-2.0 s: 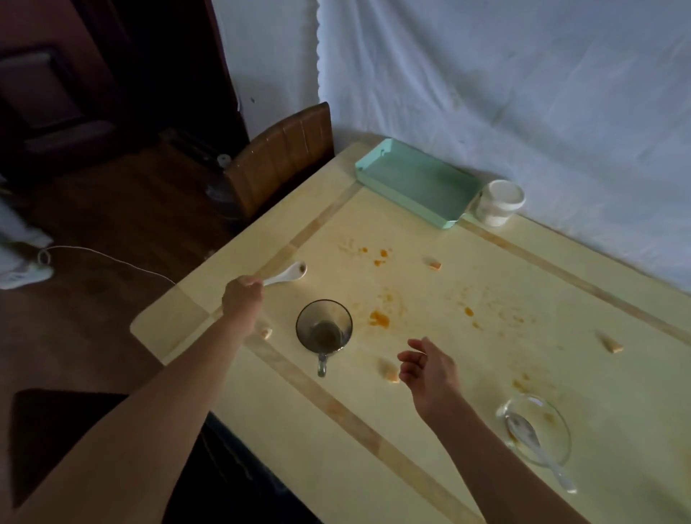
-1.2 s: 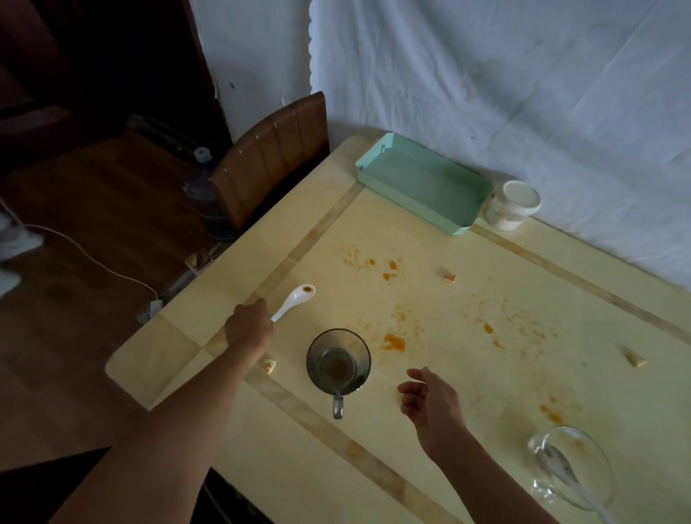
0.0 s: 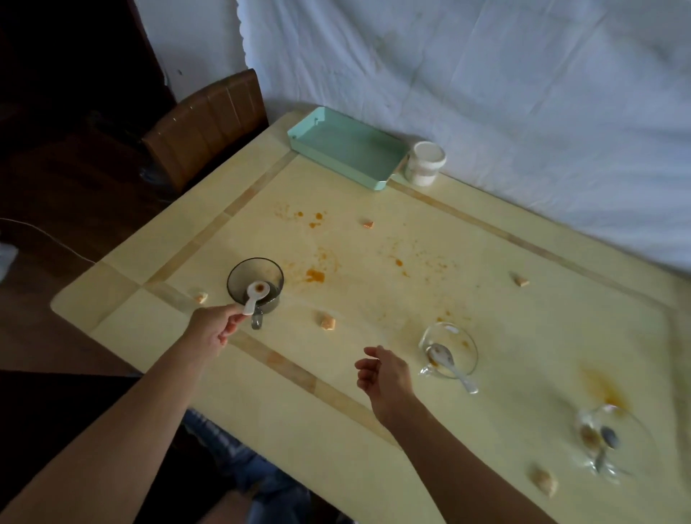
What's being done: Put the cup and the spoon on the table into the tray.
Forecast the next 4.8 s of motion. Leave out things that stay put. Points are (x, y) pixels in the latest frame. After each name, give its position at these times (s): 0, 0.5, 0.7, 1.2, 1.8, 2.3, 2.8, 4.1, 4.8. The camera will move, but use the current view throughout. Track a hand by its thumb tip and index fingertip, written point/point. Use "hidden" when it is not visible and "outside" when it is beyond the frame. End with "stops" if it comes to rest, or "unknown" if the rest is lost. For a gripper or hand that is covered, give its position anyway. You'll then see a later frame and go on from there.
white ceramic spoon: (255, 295) (257, 295) (258, 296) (285, 273) (297, 143) (305, 103) (316, 112) stops
smoky grey glass cup: (256, 284) (254, 284) (255, 284) (280, 263) (299, 142) (309, 104) (321, 114) stops
clear glass cup: (448, 350) (448, 350) (448, 350) (438, 322) (381, 185) (361, 127) (353, 130) stops
white ceramic spoon: (450, 365) (450, 365) (450, 365) (443, 336) (388, 198) (369, 137) (360, 137) stops
left hand: (244, 315)/(244, 321) (259, 316)/(264, 320) (260, 312)/(264, 318) (279, 290)/(284, 299) (292, 161)/(296, 167) (302, 116)/(306, 120) (314, 122)/(316, 128) (345, 140)/(350, 145) (506, 361)/(510, 367)
right hand: (377, 353)/(365, 355) (420, 371)/(415, 372) (422, 368)/(411, 372) (421, 350)/(412, 356) (367, 208)/(358, 209) (350, 144)/(345, 143) (346, 144)/(341, 142) (381, 173)/(378, 169) (536, 448)/(530, 441)

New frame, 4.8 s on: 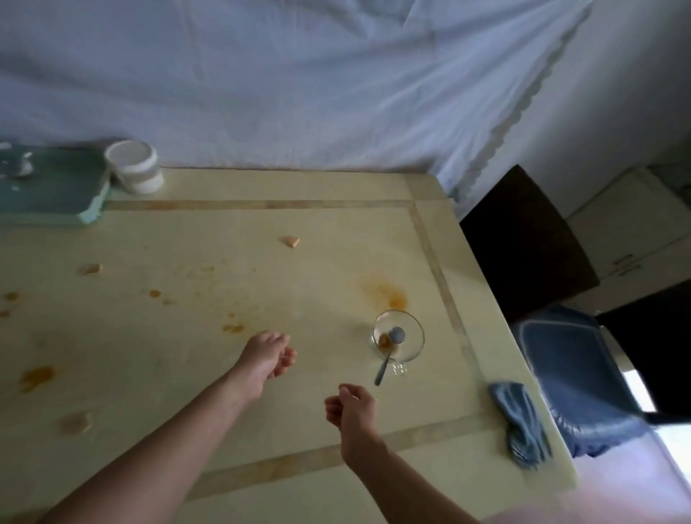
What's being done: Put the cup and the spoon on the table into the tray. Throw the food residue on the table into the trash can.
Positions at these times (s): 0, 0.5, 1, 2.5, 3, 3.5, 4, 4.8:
clear glass cup: (397, 337) (400, 338) (362, 321) (45, 162) (61, 161) (67, 164) stops
metal spoon: (390, 352) (393, 354) (352, 337) (38, 173) (49, 166) (56, 167) stops
small bread piece: (95, 269) (95, 269) (95, 269) (95, 269) (95, 269) (95, 269) (94, 274) outside
left hand: (285, 338)/(290, 343) (332, 364)/(339, 364) (273, 349)/(280, 348) outside outside outside outside/(7, 278) outside/(1, 314)
right hand: (344, 393)/(338, 391) (404, 375)/(400, 377) (362, 358)/(358, 366) (51, 188)/(35, 188) (54, 185)/(43, 181) (56, 188)/(44, 178) (92, 273)/(88, 268) (51, 327)/(45, 313)

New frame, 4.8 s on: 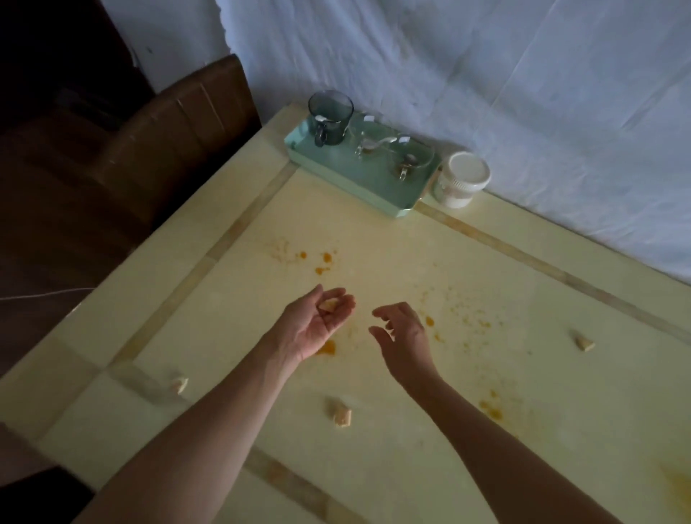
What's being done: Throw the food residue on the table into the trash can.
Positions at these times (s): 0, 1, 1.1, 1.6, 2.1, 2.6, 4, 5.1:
small bread piece: (329, 305) (262, 403) (241, 401) hidden hidden hidden hidden hidden
bread chunk: (342, 415) (281, 398) (251, 394) (124, 412) (154, 395) (296, 388) outside hidden
small bread piece: (179, 385) (179, 385) (179, 385) (179, 394) (192, 381) (285, 403) outside hidden
large bread chunk: hidden hidden hidden hidden hidden hidden outside (566, 407)
left hand: (323, 289)/(347, 296) (245, 387)/(276, 385) (224, 385)/(254, 381) (94, 402)/(120, 390) (125, 387)/(153, 375) (269, 382)/(303, 375) (523, 519)/outside (561, 384)/(585, 395)
right hand: (372, 329)/(373, 314) (274, 407)/(267, 392) (247, 401)/(237, 383) (183, 404)/(176, 393) (182, 385)/(177, 377) (338, 407)/(333, 389) outside (615, 385)/(614, 362)

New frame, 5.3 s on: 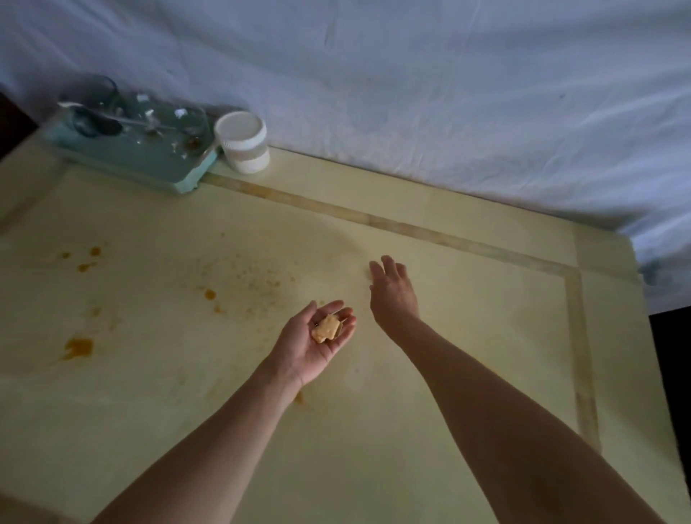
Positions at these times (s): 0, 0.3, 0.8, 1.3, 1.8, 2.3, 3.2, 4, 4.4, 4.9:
large bread chunk: (327, 326) (332, 313) hidden hidden hidden hidden hidden hidden hidden hidden
bread wedge: (370, 274) (363, 291) (344, 330) (363, 451) outside outside hidden hidden hidden hidden
left hand: (317, 306)/(344, 310) (318, 293)/(346, 296) (333, 309)/(358, 311) (354, 419)/(389, 443) outside unknown
right hand: (382, 284)/(375, 260) (389, 289)/(377, 276) (347, 338)/(340, 320) (435, 506)/(439, 466) outside unknown

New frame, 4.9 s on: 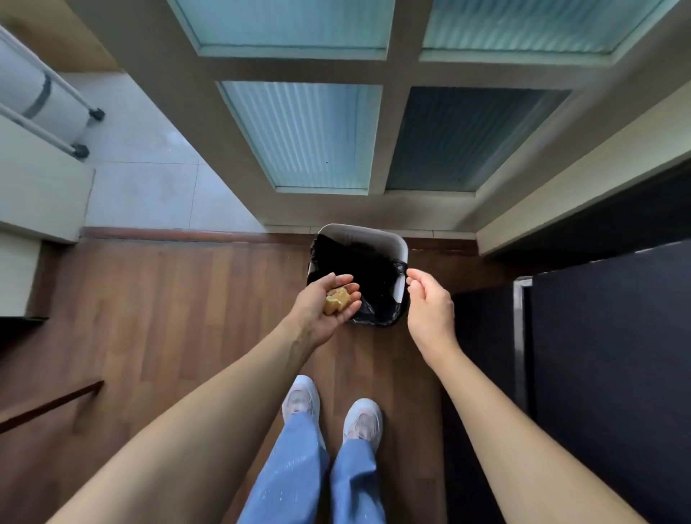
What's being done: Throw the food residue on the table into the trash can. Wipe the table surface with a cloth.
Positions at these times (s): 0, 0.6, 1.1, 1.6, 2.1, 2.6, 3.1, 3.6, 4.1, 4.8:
bread wedge: (337, 299) (366, 302) hidden hidden hidden hidden hidden hidden hidden hidden
left hand: (337, 278)/(354, 281) (355, 284)/(366, 286) (338, 262)/(345, 266) (158, 228)/(196, 221) unknown
right hand: (418, 280)/(408, 268) (394, 287)/(387, 279) (383, 262)/(374, 253) (233, 217)/(226, 203) unknown

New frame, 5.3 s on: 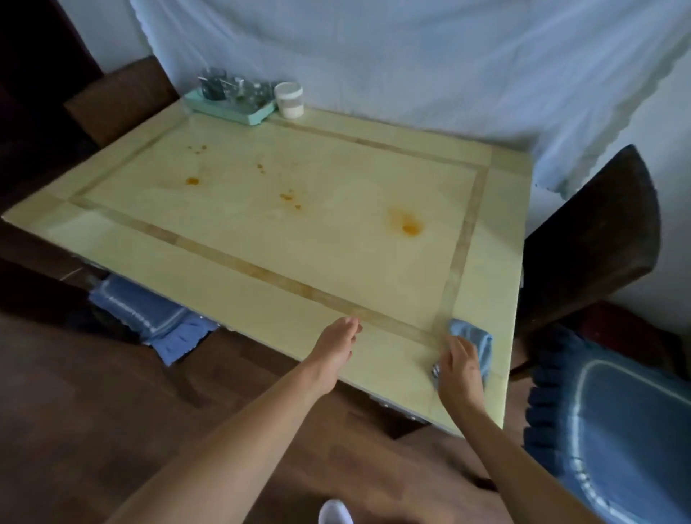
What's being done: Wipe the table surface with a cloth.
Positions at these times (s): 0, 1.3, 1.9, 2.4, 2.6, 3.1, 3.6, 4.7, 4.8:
blue cloth: (468, 346) (417, 336) (436, 282) (481, 271) (413, 277) (482, 264) (457, 265) (473, 214) (435, 202)
left hand: (354, 319)/(362, 320) (385, 308)/(374, 266) (382, 301)/(369, 258) (383, 300)/(369, 256) (383, 300)/(370, 257) (377, 260)/(372, 222) (374, 224)/(387, 184) stops
right hand: (451, 352)/(441, 355) (416, 364)/(408, 331) (428, 282)/(434, 257) (467, 269)/(479, 248) (419, 290)/(412, 265) (462, 260)/(477, 237) (445, 251)/(451, 243) (455, 206)/(469, 188) (424, 200)/(432, 176)

